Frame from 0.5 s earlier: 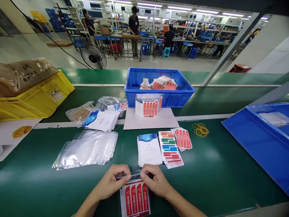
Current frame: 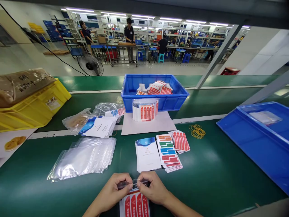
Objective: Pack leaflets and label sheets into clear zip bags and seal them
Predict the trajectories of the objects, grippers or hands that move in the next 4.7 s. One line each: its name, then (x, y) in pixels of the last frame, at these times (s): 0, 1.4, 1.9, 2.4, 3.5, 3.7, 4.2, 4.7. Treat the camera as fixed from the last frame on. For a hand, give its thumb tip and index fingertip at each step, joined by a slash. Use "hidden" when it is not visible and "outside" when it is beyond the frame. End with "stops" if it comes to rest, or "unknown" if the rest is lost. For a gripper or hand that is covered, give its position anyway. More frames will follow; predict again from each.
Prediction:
clear zip bag filled with leaflet and red labels: (135, 201) (146, 113) stops
white and blue leaflet: (148, 154) (148, 154) (145, 155) (145, 158) (129, 176) (129, 177) (128, 174) (135, 175)
multicolour label sheet: (168, 151) (168, 151) (168, 151) (168, 151) (167, 148) (169, 142) (127, 174) (126, 174)
left hand: (134, 184)/(131, 192) (108, 166)/(109, 180) unknown
right hand: (139, 184)/(139, 190) (145, 124)/(147, 111) (146, 177)/(142, 154) (146, 171)/(141, 154) (169, 160)/(165, 152) (180, 152)/(172, 143) (137, 201)/(130, 185) (181, 153)/(177, 136)

